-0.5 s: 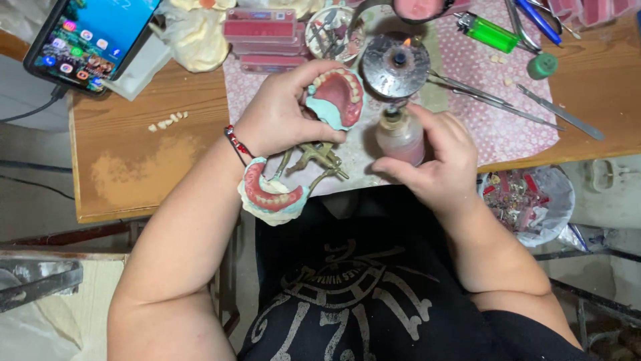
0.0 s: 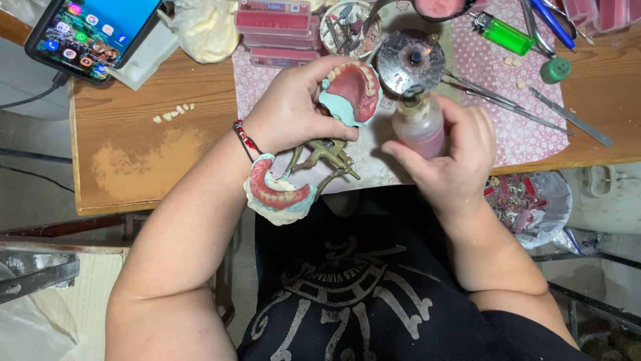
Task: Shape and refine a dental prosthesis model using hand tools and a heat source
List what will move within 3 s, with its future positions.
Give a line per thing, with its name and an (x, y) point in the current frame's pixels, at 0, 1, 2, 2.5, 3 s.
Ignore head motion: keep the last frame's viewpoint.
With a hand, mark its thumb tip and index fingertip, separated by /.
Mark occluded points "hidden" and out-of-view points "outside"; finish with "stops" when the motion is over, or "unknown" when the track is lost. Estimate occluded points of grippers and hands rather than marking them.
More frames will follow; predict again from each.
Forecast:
dental articulator with upper and lower denture models: (320, 150) (318, 152) (314, 150) (314, 148) (310, 142)
plastic alcohol torch bottle with pink liquid: (419, 124) (405, 129) (452, 124) (484, 116) outside
right hand: (381, 148)/(432, 99) (376, 143)/(416, 110) (411, 147)/(465, 100) (439, 140)/(498, 102) (640, 84)/outside

